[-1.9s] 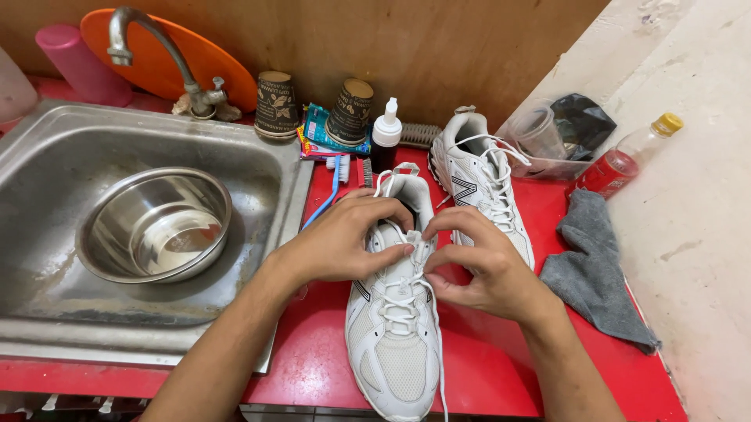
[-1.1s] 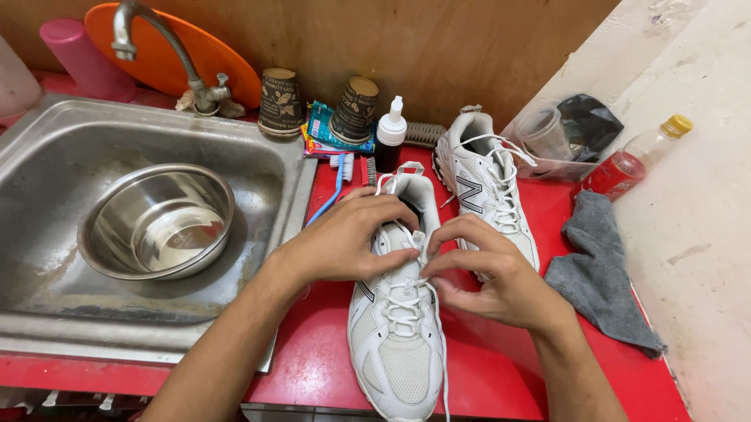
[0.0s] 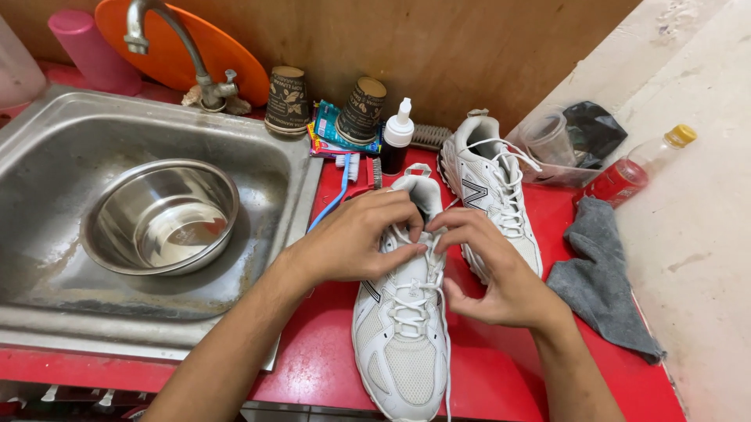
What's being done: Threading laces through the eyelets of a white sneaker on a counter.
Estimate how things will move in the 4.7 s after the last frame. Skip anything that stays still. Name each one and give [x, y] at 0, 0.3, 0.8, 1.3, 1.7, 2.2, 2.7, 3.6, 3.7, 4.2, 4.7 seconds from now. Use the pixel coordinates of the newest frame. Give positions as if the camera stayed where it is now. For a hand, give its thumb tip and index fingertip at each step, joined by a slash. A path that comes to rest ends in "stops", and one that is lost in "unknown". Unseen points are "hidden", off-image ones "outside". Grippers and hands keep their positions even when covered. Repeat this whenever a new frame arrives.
white shoelace: [422, 270] [420, 260] [484, 227] [508, 220] [456, 236] [455, 270] [470, 258] [452, 253] [452, 249] [461, 247] [466, 265]
left hand: [423, 250]/[414, 239] [418, 210]/[407, 206] [432, 253]/[439, 212] [433, 240]/[443, 236] [436, 240]/[450, 227] [447, 285]/[443, 270] [447, 276]/[426, 272] [435, 229]/[446, 226] [435, 227]/[444, 225] [442, 225]/[449, 215] [455, 264]/[465, 261]
right hand: [440, 276]/[437, 253] [429, 258]/[430, 245] [582, 183]/[582, 185] [602, 172]/[666, 155] [495, 231]/[511, 220] [466, 264]/[471, 273] [584, 210]/[571, 229] [458, 257]/[453, 254] [476, 245]/[471, 255] [545, 201]/[558, 205] [514, 225]/[490, 217]

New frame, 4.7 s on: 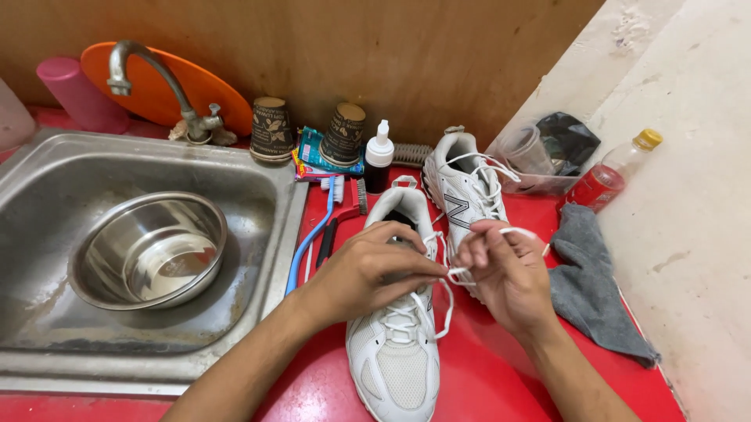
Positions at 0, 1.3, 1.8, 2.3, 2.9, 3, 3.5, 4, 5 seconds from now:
white shoelace: [448, 277] [419, 287] [415, 287] [411, 290] [405, 289] [402, 291] [434, 275] [400, 286] [387, 279]
left hand: [435, 276]/[444, 273] [412, 253]/[423, 225] [415, 255]/[423, 227] [415, 252]/[422, 222] [414, 251]/[421, 216] [415, 249]/[421, 215] [433, 277]/[436, 265] [380, 210]/[393, 201] [340, 204]/[361, 186]
right hand: [493, 234]/[470, 228] [420, 296]/[425, 292] [417, 300]/[418, 291] [414, 296]/[412, 291] [403, 297]/[402, 276] [396, 302]/[397, 282] [457, 253]/[454, 253] [421, 254]/[408, 234] [403, 243]/[412, 255]

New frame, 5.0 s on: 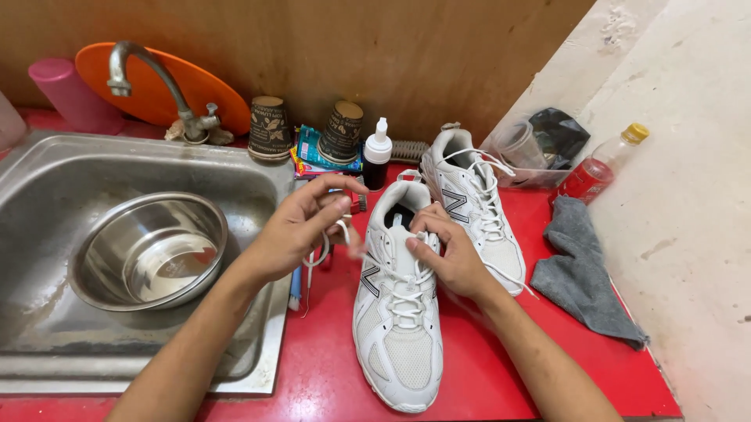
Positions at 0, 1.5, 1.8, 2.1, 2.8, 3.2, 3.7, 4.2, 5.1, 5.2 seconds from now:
left hand: [346, 202]/[366, 184] [389, 273]/[375, 286] [384, 243]/[347, 290] [377, 249]/[353, 286] [308, 171]/[335, 198] [350, 207]/[338, 213] [374, 267]/[376, 261] [385, 273]/[388, 263] [387, 272]/[403, 225] [386, 261]/[401, 233]
right hand: [406, 238]/[415, 250] [409, 235]/[413, 246] [406, 236]/[410, 249] [405, 236]/[404, 239] [454, 242]/[472, 265] [412, 258]/[411, 252] [397, 264]/[394, 263] [392, 269]/[388, 264] [391, 269]/[389, 265] [393, 266]/[393, 268]

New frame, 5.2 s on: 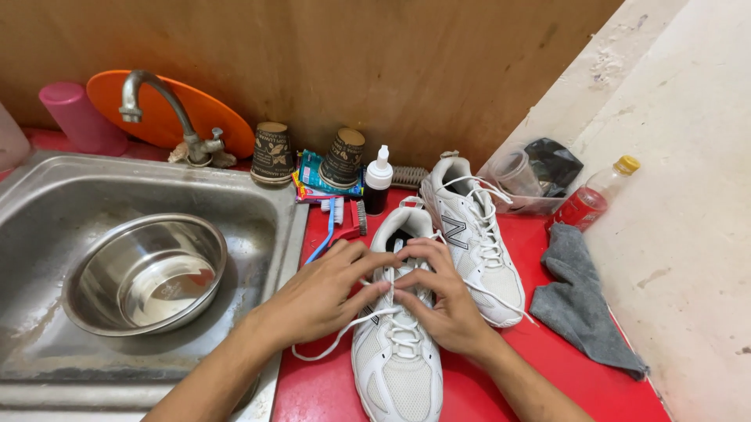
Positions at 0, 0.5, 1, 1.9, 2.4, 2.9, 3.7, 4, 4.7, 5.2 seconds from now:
white shoelace: [391, 305] [419, 286] [407, 294] [434, 273] [442, 284] [447, 279] [439, 291] [438, 294] [436, 291] [432, 293]
left hand: [387, 288]/[401, 259] [368, 293]/[396, 267] [379, 305]/[378, 303] [390, 290]/[398, 269] [417, 266]/[426, 257] [428, 279]/[436, 261] [425, 282]/[439, 271] [418, 292]/[427, 291] [424, 286]/[428, 270] [420, 284]/[430, 269]
right hand: [393, 292]/[393, 294] [536, 211]/[536, 216] [431, 292]/[446, 302] [549, 205]/[532, 228] [515, 220]/[507, 214] [562, 208]/[563, 198] [449, 269]/[448, 258] [453, 268]/[454, 259] [446, 276]/[452, 270] [441, 279]/[446, 277]

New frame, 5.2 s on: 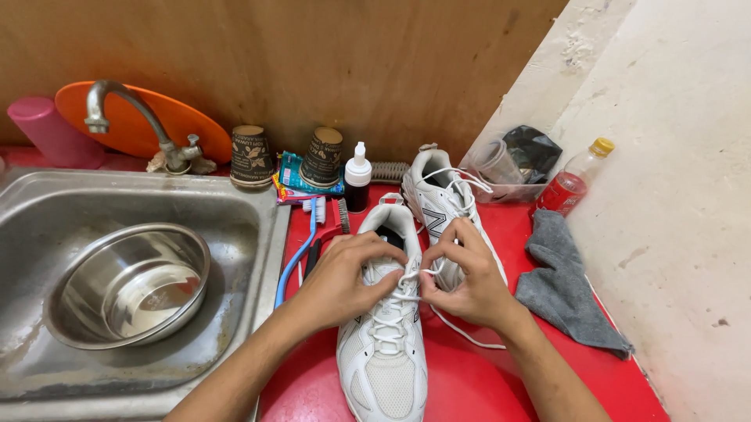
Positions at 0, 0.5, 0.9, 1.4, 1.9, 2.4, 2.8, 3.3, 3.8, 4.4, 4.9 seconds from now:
white shoelace: [411, 285] [415, 284] [414, 285] [414, 283] [400, 270] [410, 284] [396, 280] [382, 254] [360, 252] [357, 249] [381, 260]
left hand: [398, 277]/[407, 261] [402, 279]/[411, 266] [401, 279]/[406, 265] [400, 280]/[406, 267] [352, 216]/[353, 220] [397, 277]/[402, 264] [354, 216]/[360, 213] [323, 196]/[331, 192] [243, 180]/[257, 175] [218, 170]/[241, 169] [348, 210]/[357, 199]
right hand: [419, 270]/[424, 268] [423, 272]/[427, 266] [425, 267]/[425, 263] [419, 275]/[424, 270] [429, 247]/[407, 256] [417, 288]/[420, 280] [426, 314]/[427, 307] [410, 284]/[396, 253] [414, 278]/[402, 257] stops

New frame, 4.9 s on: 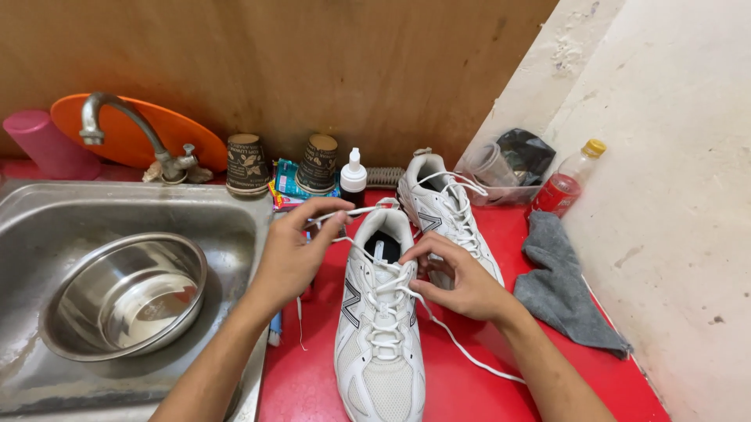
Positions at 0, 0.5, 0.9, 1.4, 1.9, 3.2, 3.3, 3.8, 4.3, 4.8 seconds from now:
white shoelace: [378, 265] [388, 295] [396, 303] [422, 253] [388, 282] [380, 298] [381, 297] [382, 264] [374, 269] [352, 313]
left hand: [345, 216]/[354, 204] [394, 270]/[409, 262] [383, 301]/[401, 291] [403, 309]/[405, 304] [311, 226]/[326, 209] [389, 282]/[382, 276] [390, 276]/[379, 277] [329, 206]/[356, 222] [260, 185]/[282, 204] [270, 175]/[273, 183]
right hand: [408, 284]/[401, 261] [389, 295]/[388, 263] [394, 285]/[398, 275] [486, 211]/[466, 209] [524, 226]/[522, 199] [387, 284]/[389, 256] [383, 286]/[386, 257] [413, 288]/[424, 305] [428, 274]/[446, 305] [399, 313]/[391, 329]

